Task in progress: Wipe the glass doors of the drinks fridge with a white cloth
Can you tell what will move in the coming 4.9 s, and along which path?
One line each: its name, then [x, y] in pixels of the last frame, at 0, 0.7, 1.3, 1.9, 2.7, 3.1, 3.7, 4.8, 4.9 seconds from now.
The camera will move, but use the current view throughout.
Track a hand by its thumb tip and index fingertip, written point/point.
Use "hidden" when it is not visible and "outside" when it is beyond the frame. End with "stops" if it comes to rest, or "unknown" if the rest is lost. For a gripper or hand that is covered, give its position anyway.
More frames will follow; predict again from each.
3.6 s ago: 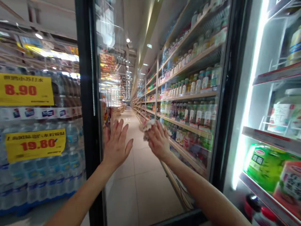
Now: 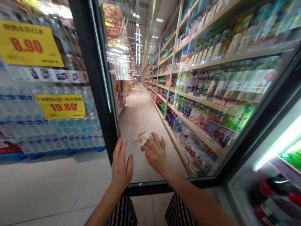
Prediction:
white cloth: [148, 141] [155, 133] [201, 137] [195, 139] [214, 137] [196, 135] [202, 131] [219, 110] [195, 117]
left hand: [131, 156]/[127, 143] [136, 163]/[133, 149] [154, 154]/[155, 142] [155, 151]/[157, 141] unknown
right hand: [150, 150]/[146, 144] [154, 149]/[149, 144] [192, 146]/[190, 140] [197, 146]/[195, 138] [205, 146]/[209, 137] [195, 143]/[195, 135] [203, 138]/[202, 130] [214, 121]/[218, 110] [201, 123]/[201, 113]

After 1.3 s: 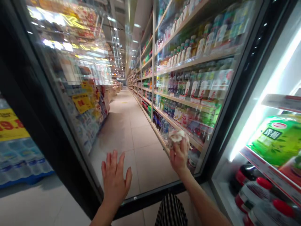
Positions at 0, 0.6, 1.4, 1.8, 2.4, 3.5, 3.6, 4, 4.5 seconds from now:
white cloth: [178, 139] [173, 142] [190, 137] [172, 138] [178, 133] [188, 110] [167, 120] [172, 112] [181, 93]
right hand: [169, 150]/[167, 144] [175, 149]/[173, 141] [183, 148]/[186, 138] [172, 147]/[171, 138] [180, 140]/[178, 132] [185, 122]/[187, 111] [174, 126]/[172, 115] [169, 124]/[167, 113] [164, 113]/[165, 100]

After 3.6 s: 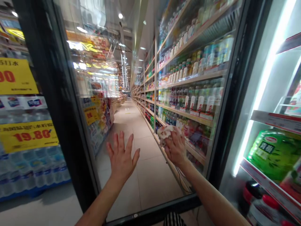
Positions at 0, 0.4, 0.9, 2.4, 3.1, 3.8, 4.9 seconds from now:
white cloth: [167, 133] [171, 126] [177, 111] [88, 44] [151, 33] [211, 63] [147, 43]
left hand: [137, 149]/[132, 135] [136, 150]/[132, 136] [125, 150]/[117, 135] [77, 109]/[49, 81] [102, 78]/[89, 53] [112, 77]/[99, 53] unknown
right hand: [173, 138]/[171, 129] [169, 137]/[167, 127] [164, 128]/[164, 117] [95, 80]/[84, 65] [145, 59]/[142, 41] [205, 74]/[206, 63] [156, 57]/[153, 40]

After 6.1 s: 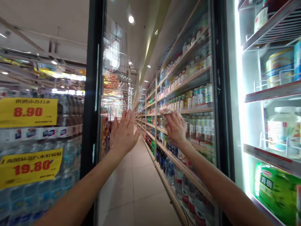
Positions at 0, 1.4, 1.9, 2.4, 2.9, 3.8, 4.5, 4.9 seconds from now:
white cloth: [166, 114] [179, 129] [187, 133] [161, 147] [157, 153] [154, 134] [111, 189] [139, 182]
left hand: [139, 128]/[135, 114] [142, 151]/[141, 136] [137, 158]/[135, 143] [136, 163]/[134, 148] [133, 165]/[129, 150] [123, 172]/[118, 157] [103, 188]/[98, 171] [125, 181]/[122, 165]
right hand: [172, 123]/[170, 114] [171, 141]/[171, 131] [177, 146]/[182, 135] [166, 156]/[166, 145] [161, 161]/[161, 150] [147, 151]/[146, 140] [117, 187]/[109, 182] [146, 180]/[139, 176]

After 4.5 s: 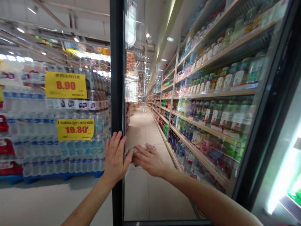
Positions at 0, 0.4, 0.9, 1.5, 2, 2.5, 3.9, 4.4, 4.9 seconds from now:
white cloth: [135, 154] [159, 153] [185, 141] [204, 144] [221, 159] [235, 170] [143, 169] [155, 172] [198, 151]
left hand: [130, 151]/[126, 137] [148, 150]/[147, 135] [166, 152]/[168, 139] [179, 158]/[182, 145] [195, 163]/[200, 151] [185, 175]/[190, 164] [132, 193]/[133, 178] [143, 187]/[144, 172] [165, 183]/[168, 169]
right hand: [141, 153]/[134, 148] [166, 153]/[159, 148] [187, 152]/[183, 146] [203, 156]/[201, 147] [218, 162]/[221, 152] [226, 172]/[236, 164] [146, 179]/[141, 172] [161, 179]/[155, 172] [192, 170]/[190, 161]

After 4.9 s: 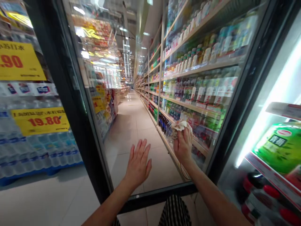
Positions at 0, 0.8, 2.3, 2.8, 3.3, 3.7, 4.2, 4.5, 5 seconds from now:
white cloth: [181, 127] [208, 133] [173, 134] [177, 121] [161, 105] [116, 106] [95, 94] [88, 85] [164, 30]
left hand: [147, 161]/[149, 147] [170, 156]/[174, 144] [146, 149]/[145, 136] [134, 146]/[128, 133] [121, 147]/[112, 133] [101, 150]/[83, 135] [94, 133]/[71, 113] [97, 116]/[72, 91] [112, 94]/[97, 66]
right hand: [175, 145]/[173, 137] [199, 145]/[205, 136] [178, 141]/[177, 131] [169, 134]/[169, 123] [155, 125]/[156, 112] [119, 125]/[114, 114] [100, 108]/[91, 98] [96, 86]/[85, 75] [150, 60]/[150, 41]

